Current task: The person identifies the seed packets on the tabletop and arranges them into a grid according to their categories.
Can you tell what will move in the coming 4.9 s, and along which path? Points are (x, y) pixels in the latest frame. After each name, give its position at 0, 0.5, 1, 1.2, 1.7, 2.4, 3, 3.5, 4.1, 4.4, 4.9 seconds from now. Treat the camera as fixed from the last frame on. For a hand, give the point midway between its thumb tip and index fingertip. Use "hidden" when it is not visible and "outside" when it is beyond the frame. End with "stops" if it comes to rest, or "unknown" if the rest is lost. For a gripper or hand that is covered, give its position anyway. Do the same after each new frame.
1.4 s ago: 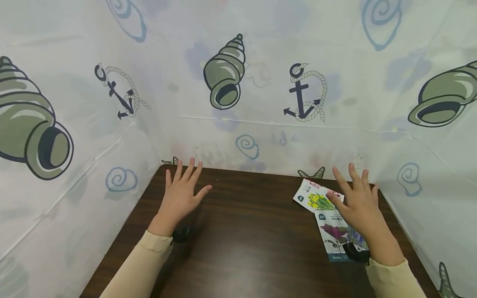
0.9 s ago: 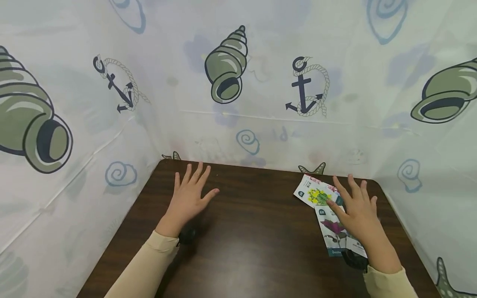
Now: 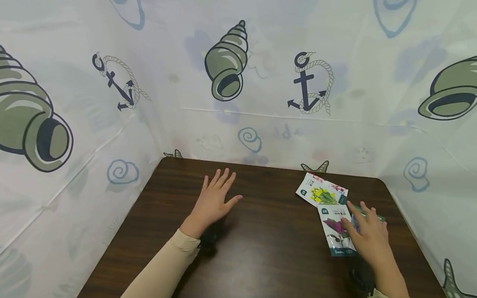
magenta flower seed packet: (338, 229) (338, 229) (338, 229) (338, 229) (338, 229) (339, 228) (339, 228) (334, 233) (321, 240) (313, 237) (296, 230)
right hand: (338, 209) (345, 216) (345, 217) (346, 218) stops

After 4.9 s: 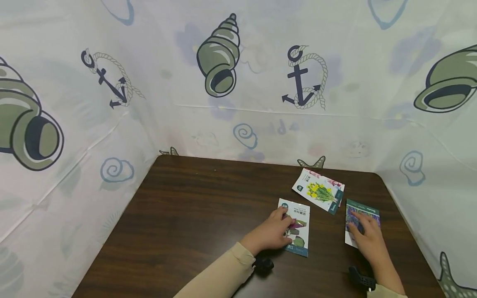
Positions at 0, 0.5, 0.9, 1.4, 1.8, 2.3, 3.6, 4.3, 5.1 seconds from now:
magenta flower seed packet: (292, 226) (269, 211) (245, 198) (236, 193) (232, 187) (229, 186) (231, 186) stops
lavender seed packet: (363, 225) (363, 225) (363, 225) (363, 225) (363, 225) (361, 226) (352, 237) (345, 243) (337, 243)
left hand: (286, 231) (262, 215) (240, 202) (232, 196) stops
right hand: (344, 217) (343, 217) (343, 218) (342, 221) (342, 221) (341, 222) (334, 227) (326, 235) (318, 236)

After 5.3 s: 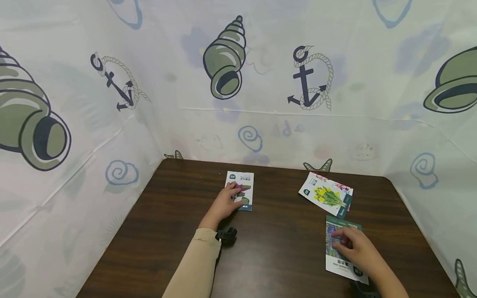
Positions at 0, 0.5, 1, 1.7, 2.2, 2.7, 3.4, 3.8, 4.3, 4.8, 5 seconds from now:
lavender seed packet: (345, 248) (336, 243) (324, 237) (315, 227) (307, 225) (297, 221) (285, 208) (280, 203) (278, 198) stops
right hand: (325, 240) (316, 240) (306, 238) (300, 238) (292, 235) (282, 230) (272, 218) (268, 212) stops

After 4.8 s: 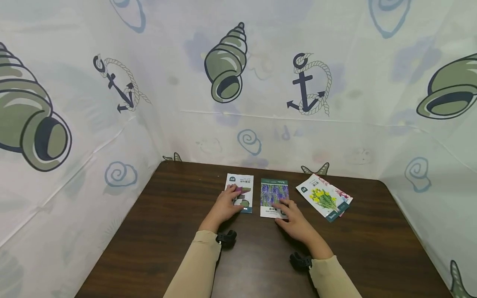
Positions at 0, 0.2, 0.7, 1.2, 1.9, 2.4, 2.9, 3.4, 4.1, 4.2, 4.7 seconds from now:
right hand: (268, 211) (268, 212) (267, 212) (272, 206) (310, 191) (328, 190) (318, 194) (313, 196) (312, 199) (315, 198) (320, 200)

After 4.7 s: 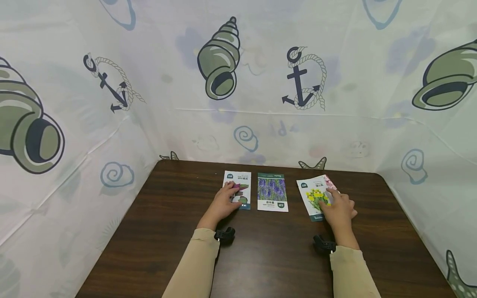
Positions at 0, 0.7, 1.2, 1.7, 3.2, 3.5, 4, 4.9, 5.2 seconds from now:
yellow dandelion seed packet: (317, 198) (311, 206) (312, 205) (317, 207) (314, 218) (312, 221) (313, 230) (306, 242) (303, 243)
right hand: (317, 195) (315, 199) (312, 197) (310, 199) (299, 206) (299, 209) (300, 217) (291, 230) (287, 231)

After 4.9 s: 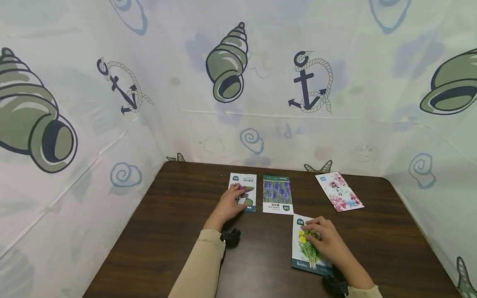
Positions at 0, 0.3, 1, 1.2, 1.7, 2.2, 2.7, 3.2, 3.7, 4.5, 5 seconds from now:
yellow dandelion seed packet: (312, 245) (308, 245) (295, 248) (290, 249) (279, 249) (275, 248) (262, 244) (255, 245) (250, 248) (242, 248) (240, 248)
right hand: (296, 233) (292, 234) (281, 238) (276, 241) (268, 245) (265, 249) (265, 253) (259, 252) (258, 257) (255, 262) (254, 263)

